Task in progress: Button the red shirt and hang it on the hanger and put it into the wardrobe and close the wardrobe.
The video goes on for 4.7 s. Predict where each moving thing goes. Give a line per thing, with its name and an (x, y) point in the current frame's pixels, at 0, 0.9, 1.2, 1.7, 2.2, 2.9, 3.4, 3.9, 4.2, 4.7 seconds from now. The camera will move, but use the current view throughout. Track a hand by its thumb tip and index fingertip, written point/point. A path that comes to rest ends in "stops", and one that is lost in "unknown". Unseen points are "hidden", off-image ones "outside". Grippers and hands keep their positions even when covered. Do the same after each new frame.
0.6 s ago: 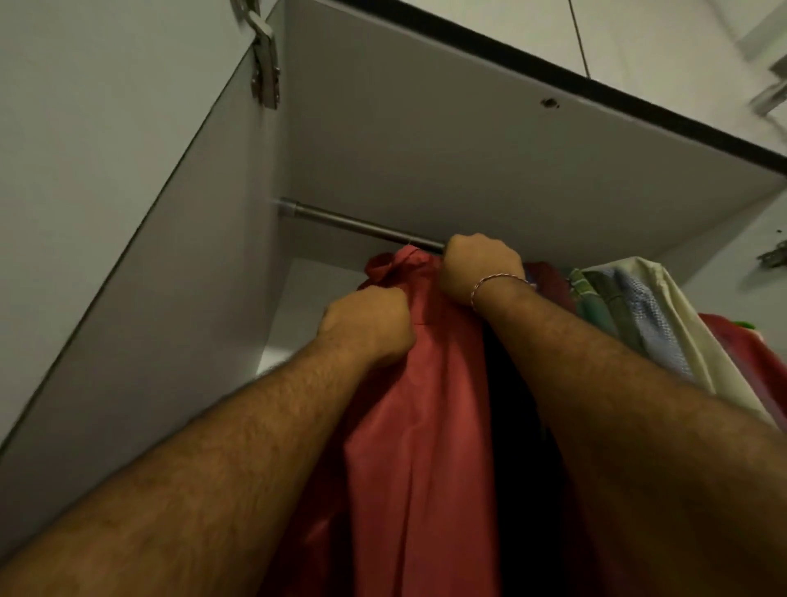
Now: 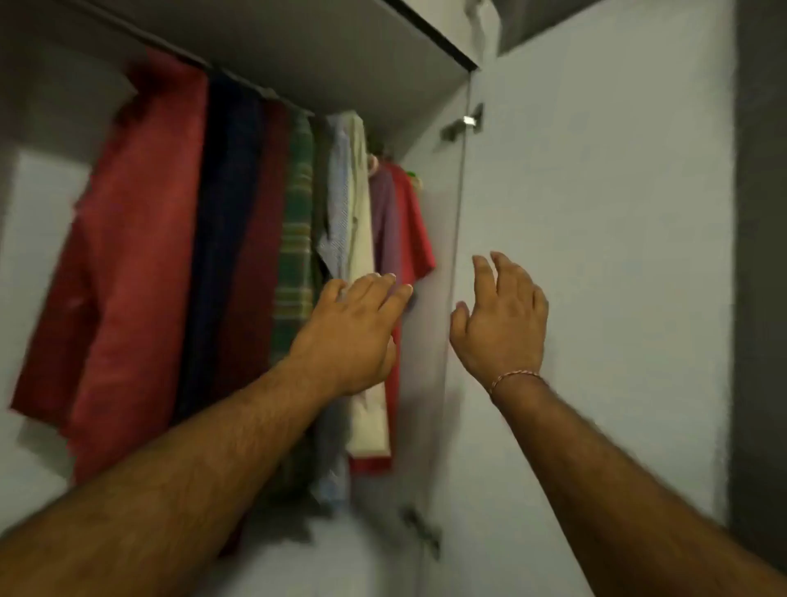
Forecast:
white wardrobe door with black handle: (596, 308) (586, 480) (424, 470) (347, 436) (430, 469) stops
white wardrobe door with black handle: outside outside outside outside outside hidden outside outside (7, 516) (15, 577)
left hand: (388, 339)/(400, 284) (587, 596)/(550, 468) (313, 535)/(309, 449) (245, 482)/(253, 418) outside/(84, 481) unknown
right hand: (463, 309)/(482, 262) (606, 557)/(570, 484) (384, 530)/(360, 450) (303, 504)/(298, 432) (158, 566)/(187, 446) unknown

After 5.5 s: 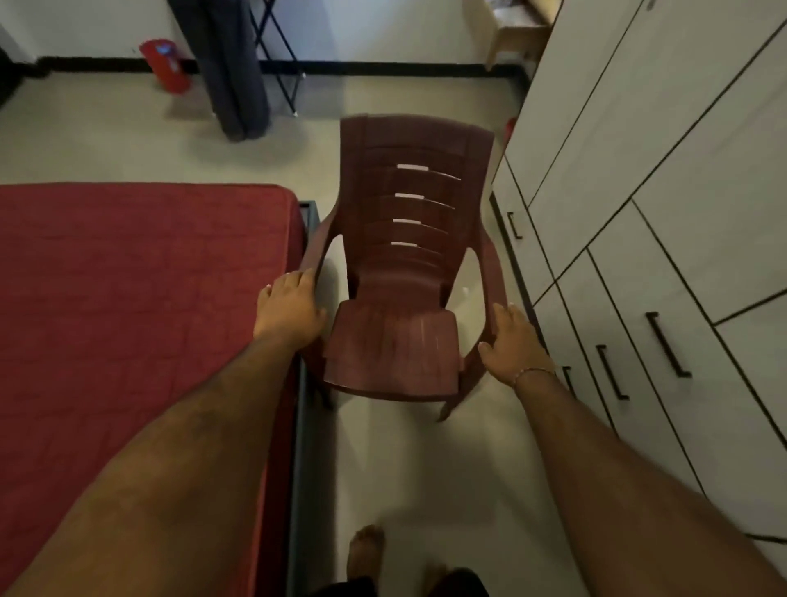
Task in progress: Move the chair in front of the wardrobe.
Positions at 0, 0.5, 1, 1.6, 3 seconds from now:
maroon plastic armchair: (400, 277) (404, 257) (412, 256) (550, 368) outside
left hand: (323, 310)/(311, 272) (325, 264)/(307, 250) (324, 271)/(307, 262) (462, 308)/(467, 288) outside
right hand: (479, 346)/(497, 309) (475, 299)/(494, 278) (486, 303)/(507, 300) (532, 511)/(569, 549) outside

